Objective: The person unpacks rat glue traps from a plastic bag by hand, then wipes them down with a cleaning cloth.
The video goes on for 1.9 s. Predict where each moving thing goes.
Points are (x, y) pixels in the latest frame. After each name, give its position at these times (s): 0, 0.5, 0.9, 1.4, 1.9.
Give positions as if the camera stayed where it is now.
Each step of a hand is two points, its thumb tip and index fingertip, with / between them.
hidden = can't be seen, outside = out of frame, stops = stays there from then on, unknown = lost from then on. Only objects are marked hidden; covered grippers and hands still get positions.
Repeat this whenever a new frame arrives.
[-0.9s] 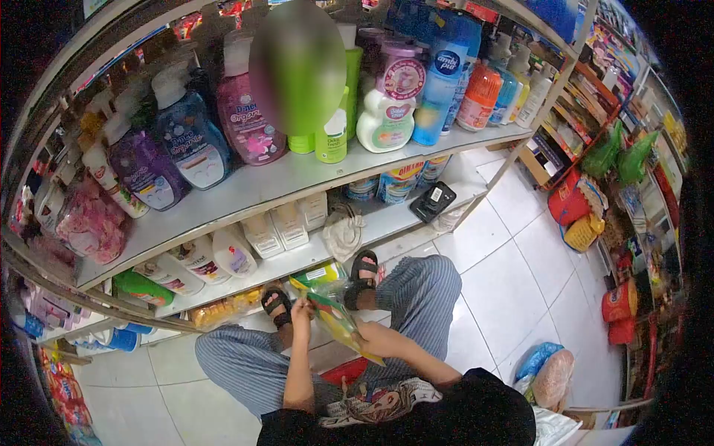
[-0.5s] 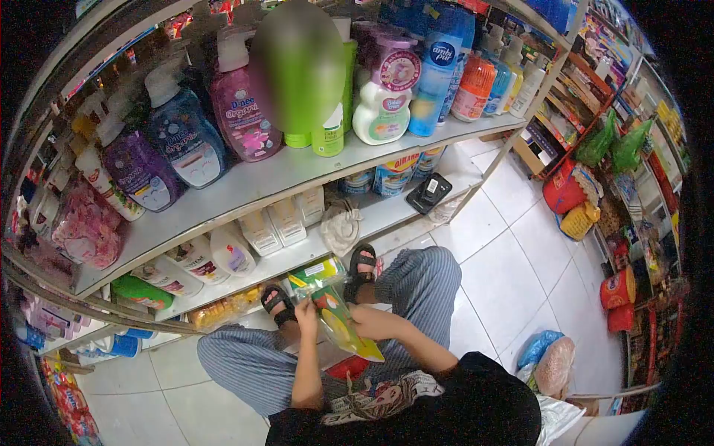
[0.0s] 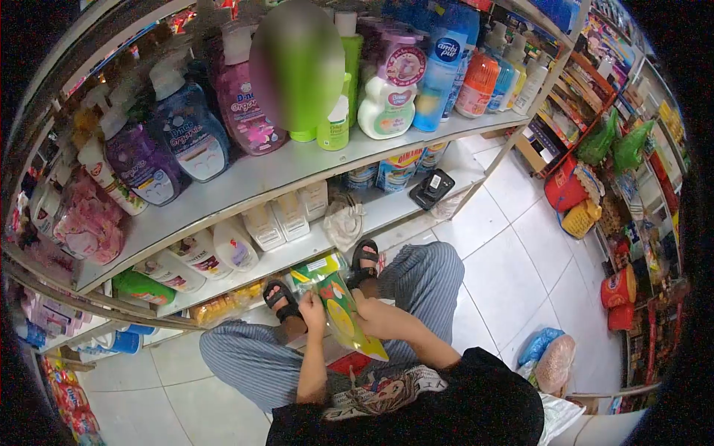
green and yellow rat glue trap: (345, 316) (343, 311) (347, 305) (376, 282) (380, 277)
plastic bag of glue traps: (318, 269) (318, 269) (318, 269) (317, 293) (304, 320)
left hand: (313, 295)/(313, 301) (314, 296)/(313, 303) (313, 295)/(312, 296) (311, 284)/(301, 269) (297, 276)/(298, 274)
right hand: (353, 315)/(357, 304) (352, 302)/(350, 287) (360, 304)/(353, 286) (406, 277)/(397, 262) (434, 256)/(422, 237)

